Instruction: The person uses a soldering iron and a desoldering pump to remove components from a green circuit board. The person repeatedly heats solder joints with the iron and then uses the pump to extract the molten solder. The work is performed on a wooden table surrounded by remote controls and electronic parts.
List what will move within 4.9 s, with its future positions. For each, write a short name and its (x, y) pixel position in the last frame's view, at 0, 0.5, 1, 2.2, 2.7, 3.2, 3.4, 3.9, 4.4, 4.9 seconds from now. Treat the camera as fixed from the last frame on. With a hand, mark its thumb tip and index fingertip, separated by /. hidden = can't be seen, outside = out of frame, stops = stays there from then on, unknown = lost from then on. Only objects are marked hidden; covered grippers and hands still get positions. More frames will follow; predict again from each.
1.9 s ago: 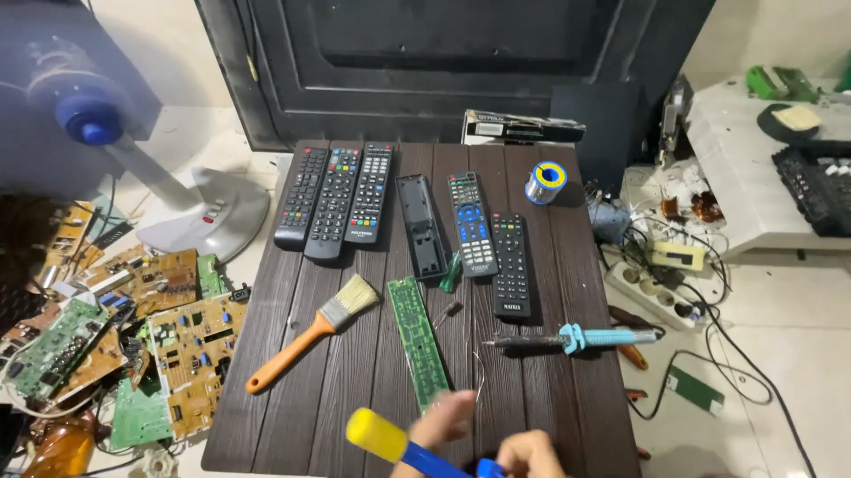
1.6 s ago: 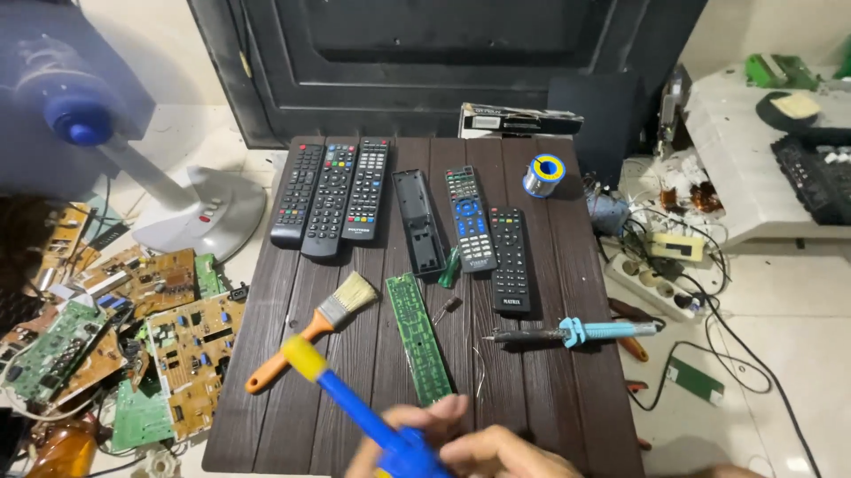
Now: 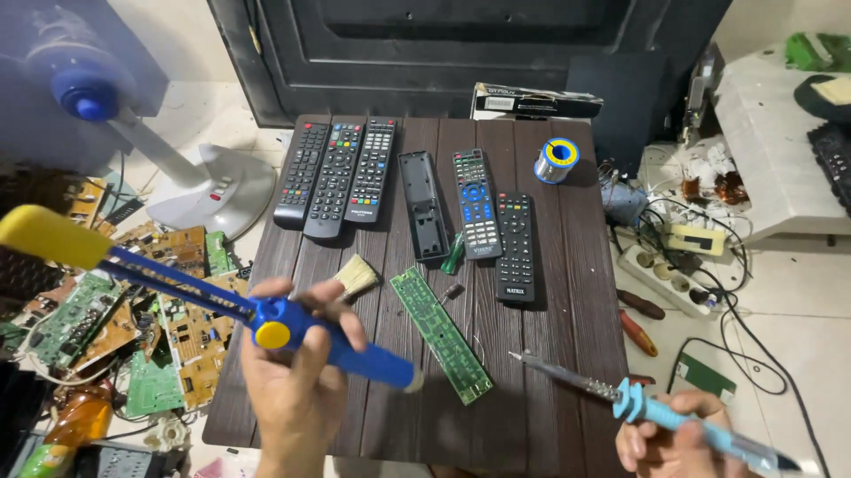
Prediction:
blue and yellow desoldering pump: (277, 323) (325, 413) (322, 411) (350, 397) (336, 392) (353, 381) (356, 376) (370, 371) stops
light blue soldering iron: (636, 402) (620, 441) (616, 440) (615, 421) (615, 414) (620, 372) (613, 374) stops
long green circuit board: (441, 333) (441, 333) (441, 333) (435, 320) (435, 315) (445, 299) stops
left hand: (319, 334)/(292, 287) (285, 431)/(338, 397) (319, 405)/(331, 408) (360, 399)/(360, 406) (314, 400)/(322, 407) (333, 388)/(341, 396) (361, 392)/(356, 384) (413, 380)/(391, 366) (414, 371)/(396, 362) (413, 370)/(395, 362)
right hand: (693, 431)/(673, 416) (640, 430)/(611, 458) (635, 441)/(623, 438) (643, 420)/(631, 416) (640, 409)/(624, 411) (649, 369)/(641, 375) (642, 371)/(632, 379) stops

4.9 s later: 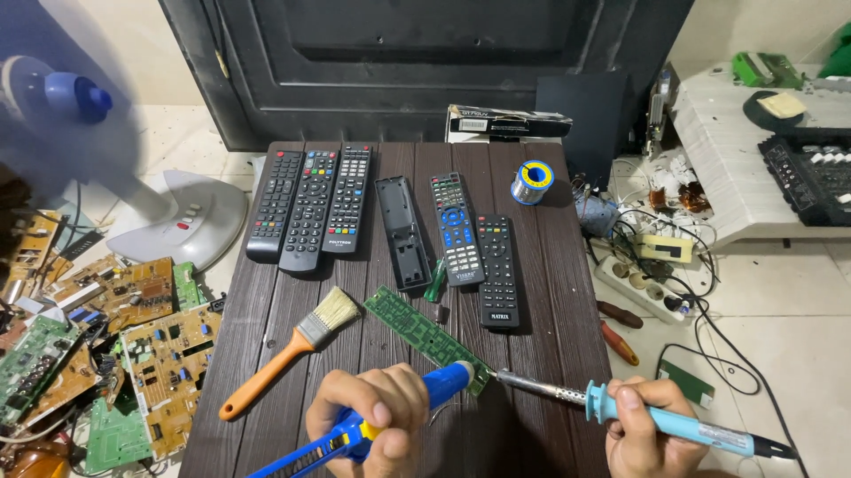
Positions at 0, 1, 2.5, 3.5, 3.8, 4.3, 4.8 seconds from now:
blue and yellow desoldering pump: (356, 432) (344, 444) (337, 440) (335, 438) stops
left hand: (403, 430)/(382, 418) (374, 451)/(358, 435) (366, 438)/(352, 432) (366, 435)/(352, 429) (363, 433)/(350, 428) stops
right hand: (628, 391)/(620, 405) (627, 391)/(619, 403) (628, 384)/(620, 396) (625, 378)/(616, 391) stops

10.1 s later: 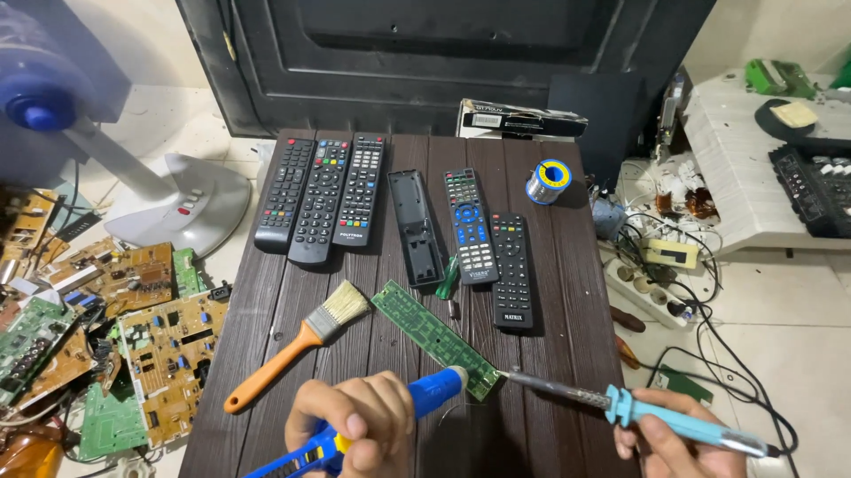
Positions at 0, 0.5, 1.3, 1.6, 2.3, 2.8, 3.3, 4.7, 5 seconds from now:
blue and yellow desoldering pump: (339, 441) (350, 457) (350, 457) (350, 455) (336, 460) (344, 455) (341, 455) (436, 354) (441, 325)
light blue soldering iron: (622, 408) (616, 415) (612, 416) (612, 415) (612, 420) (611, 414) (610, 414) (684, 382) (682, 375)
long green circuit board: (436, 339) (436, 339) (436, 339) (436, 339) (436, 339) (436, 339) (436, 339) (457, 341) (463, 318)
left hand: (372, 442)/(357, 431) (392, 459)/(374, 446) (393, 456)/(375, 443) (393, 454)/(374, 442) (372, 465)/(355, 449) (386, 452)/(365, 443) (384, 450)/(363, 442) (479, 376)/(485, 329) (493, 345)/(483, 297)
right hand: (641, 421)/(637, 399) (647, 421)/(634, 409) (643, 422)/(631, 410) (642, 421)/(630, 409) (641, 423)/(630, 412) (642, 421)/(631, 409) (640, 421)/(629, 410) (711, 411)/(710, 391) (712, 397)/(707, 379)

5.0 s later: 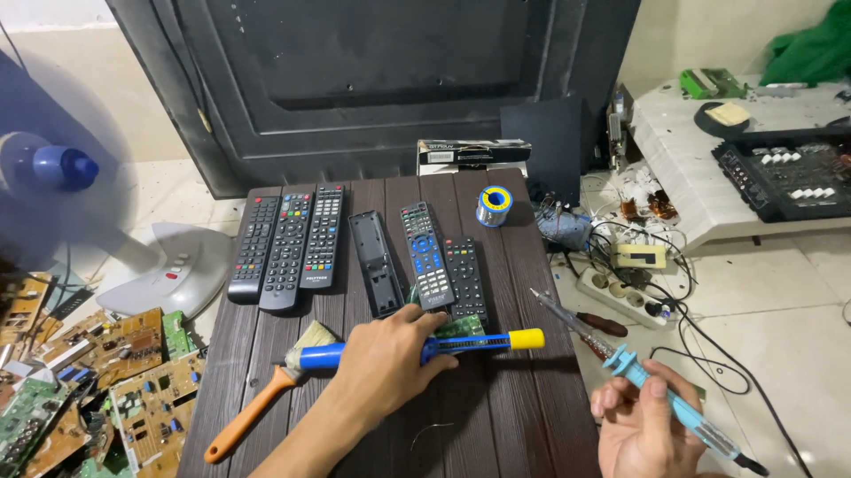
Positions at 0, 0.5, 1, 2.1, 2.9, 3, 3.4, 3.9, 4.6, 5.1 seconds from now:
blue and yellow desoldering pump: (406, 349) (412, 357) (413, 362) (353, 313) (381, 340) stops
light blue soldering iron: (625, 365) (617, 364) (599, 374) (587, 369) stops
left hand: (455, 361)/(442, 318) (454, 371)/(446, 331) (457, 379)/(451, 324) (399, 297)/(384, 281) (425, 328)/(413, 315) stops
right hand: (652, 382)/(648, 366) (645, 382)/(639, 367) (630, 380)/(618, 374) (615, 368)/(605, 366) stops

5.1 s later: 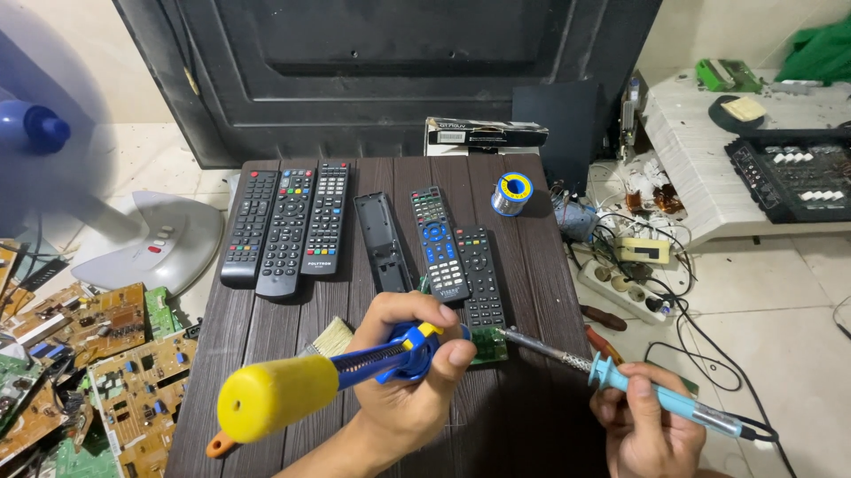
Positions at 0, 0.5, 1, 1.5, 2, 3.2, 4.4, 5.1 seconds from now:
blue and yellow desoldering pump: (412, 352) (411, 352) (412, 353) (405, 356) (423, 353) (417, 345) (255, 389) (390, 424)
light blue soldering iron: (605, 373) (606, 374) (606, 374) (606, 375) (607, 373) (608, 375) (638, 380) (625, 411)
left hand: (462, 343)/(445, 323) (461, 343)/(444, 324) (462, 344)/(445, 323) (458, 348)/(438, 327) (473, 351)/(450, 330) (467, 335)/(446, 327) (303, 368)/(267, 351) (407, 404)/(418, 407)
right hand: (636, 378)/(627, 373) (638, 379)/(629, 374) (639, 379)/(628, 374) (640, 379)/(629, 375) (640, 379)/(630, 375) (640, 378)/(630, 374) (675, 388)/(657, 385) (647, 422)/(641, 415)

